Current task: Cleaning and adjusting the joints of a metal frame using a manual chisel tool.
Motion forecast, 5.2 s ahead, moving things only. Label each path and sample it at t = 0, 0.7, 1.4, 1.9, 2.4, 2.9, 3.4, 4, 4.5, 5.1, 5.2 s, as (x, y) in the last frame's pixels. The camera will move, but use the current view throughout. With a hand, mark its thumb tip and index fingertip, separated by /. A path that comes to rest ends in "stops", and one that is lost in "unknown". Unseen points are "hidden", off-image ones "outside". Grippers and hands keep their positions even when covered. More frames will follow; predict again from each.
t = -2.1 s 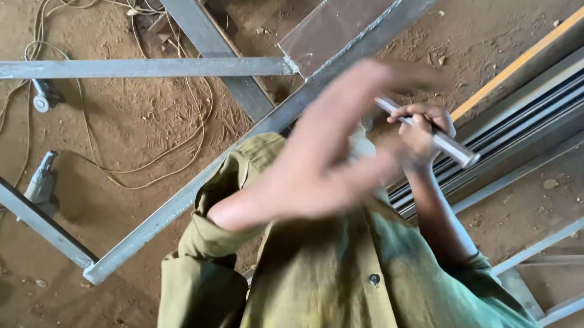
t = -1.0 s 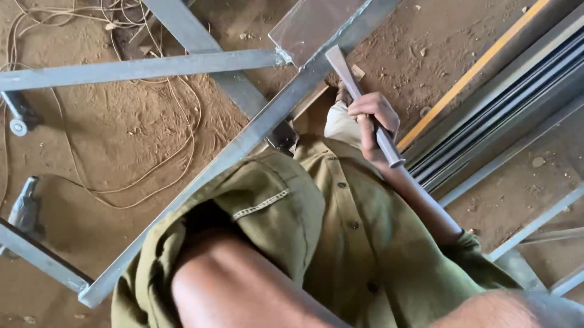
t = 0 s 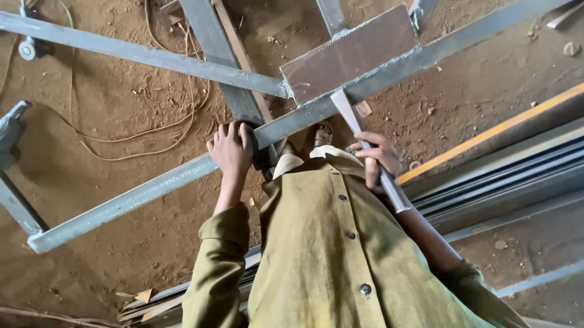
steel chisel: (370, 151) (388, 166) (390, 137) (423, 149) (371, 157) (388, 142) (402, 114) (274, 147) (131, 204) (1, 148) outside
left hand: (243, 125)/(241, 120) (241, 122)/(235, 121) (236, 116)/(225, 110) (242, 123)/(239, 122) (239, 124)/(236, 123) (243, 123)/(232, 116) (254, 142)/(239, 130) (189, 255)/(185, 250) (220, 305)/(227, 300) (122, 288)/(128, 282) (109, 288)/(115, 281)
right hand: (365, 155)/(361, 150) (375, 152)/(374, 156) (378, 116)/(378, 126) (429, 127)/(421, 136) (376, 137)/(371, 140) (378, 147)/(373, 142) (374, 140)/(377, 133) (218, 193)/(227, 185) (41, 284)/(52, 273) outside outside

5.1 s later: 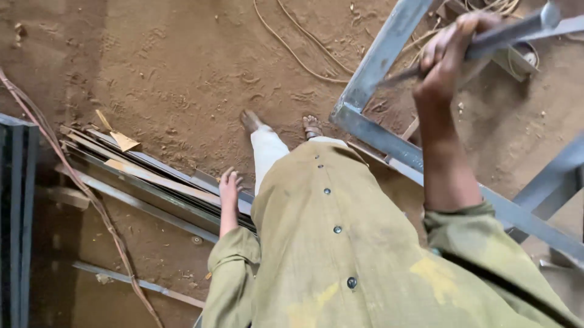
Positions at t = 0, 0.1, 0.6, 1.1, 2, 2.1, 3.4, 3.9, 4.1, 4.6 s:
steel chisel: (465, 50) (437, 28) (417, 70) (391, 76) (384, 31) (384, 34) (373, 50) stops
red and olive work gloves: hidden hidden hidden hidden outside outside hidden hidden (450, 184) (465, 167)
left hand: (234, 173)/(233, 168) (224, 161)/(223, 156) (166, 129)/(170, 128) (163, 47)/(167, 47) outside outside outside outside outside outside
right hand: (470, 19)/(464, 22) outside outside/(444, 3) (402, 1)/(398, 18) outside outside (467, 196)/(469, 190) (439, 210)/(443, 205) (453, 199)/(455, 184) (473, 134)/(462, 116)

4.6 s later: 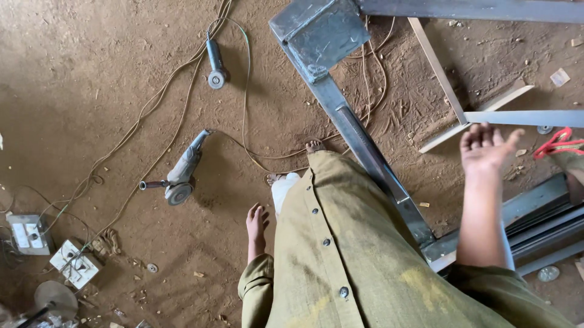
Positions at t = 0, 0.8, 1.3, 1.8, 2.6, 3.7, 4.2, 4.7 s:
steel chisel: (373, 153) (378, 147) (380, 144) (384, 138) (405, 105) (351, 153) (350, 162) (362, 148)
left hand: (259, 207)/(259, 202) (267, 217)/(267, 212) (262, 212)/(262, 207) (235, 219)/(236, 213) (207, 211)/(209, 206) (277, 29)/(297, 37) (277, 33)/(295, 43) (276, 32)/(297, 38)
right hand: (524, 133)/(494, 126) (344, 138)/(357, 122) (346, 130)/(359, 122) (345, 129)/(359, 119) (372, 122)/(384, 119) (338, 161)/(337, 154) (334, 157)/(333, 151) (345, 143)/(344, 136)

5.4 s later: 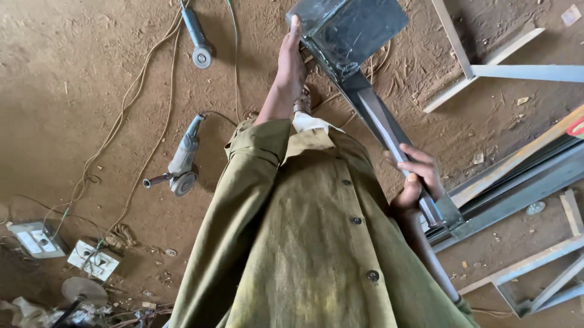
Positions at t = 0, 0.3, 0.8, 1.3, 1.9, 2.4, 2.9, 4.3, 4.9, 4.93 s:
steel chisel: (400, 157) (397, 160) (398, 158) (392, 160) (414, 204) (399, 179) (390, 144) (382, 149) (385, 141) (385, 144)
right hand: (414, 174)/(404, 161) (406, 174)/(398, 164) (404, 165)/(396, 160) (402, 174)/(394, 164) (422, 218)/(412, 212) (404, 200)/(397, 195) (401, 167)/(393, 162) (385, 172)/(378, 163) (388, 163)/(381, 158) (383, 161)/(378, 155)

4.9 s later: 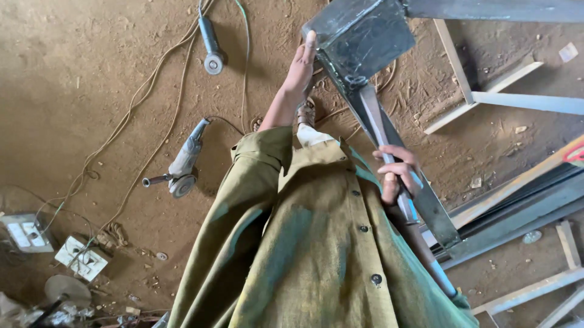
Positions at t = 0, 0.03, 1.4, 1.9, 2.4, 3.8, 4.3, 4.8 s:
steel chisel: (389, 153) (388, 156) (395, 152) (397, 147) (400, 146) outside outside outside
left hand: (311, 37)/(323, 42) (310, 37)/(324, 43) (331, 65)/(329, 68) (320, 83)/(306, 55) (330, 73)/(307, 37) (208, 147)/(209, 142) (199, 145)/(202, 141) (173, 134)/(175, 129)
right hand: (391, 174)/(384, 169) (386, 171)/(380, 166) (397, 155)/(393, 142) (402, 150)/(396, 135) (404, 148)/(396, 136) outside outside outside

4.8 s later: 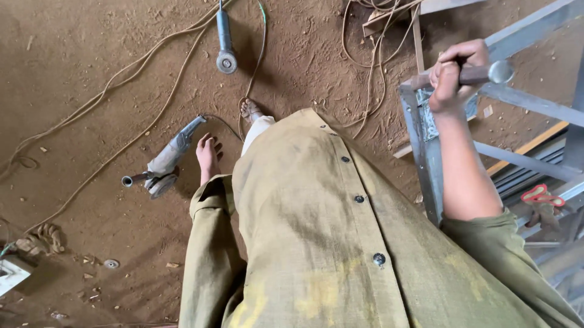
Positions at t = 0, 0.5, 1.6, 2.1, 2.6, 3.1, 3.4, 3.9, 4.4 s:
steel chisel: (461, 77) (371, 114) (325, 179) (351, 176) (375, 156) (455, 164) (455, 160) (436, 170) (434, 172)
left hand: (212, 138)/(210, 132) (205, 148)/(205, 143) (238, 87)/(239, 80) (279, 106)/(279, 99) (407, 112)/(384, 79) (416, 114)/(389, 79) (417, 113)/(404, 77) (369, 98)/(366, 83) (275, 104)/(272, 98)
right hand: (445, 59)/(448, 55) (363, 110)/(363, 110) (320, 182)/(317, 183) (341, 175)/(346, 179) (383, 170)/(384, 172) (465, 150)/(458, 149) (456, 145)/(455, 156) (450, 143)/(443, 150) (436, 142)/(440, 150)

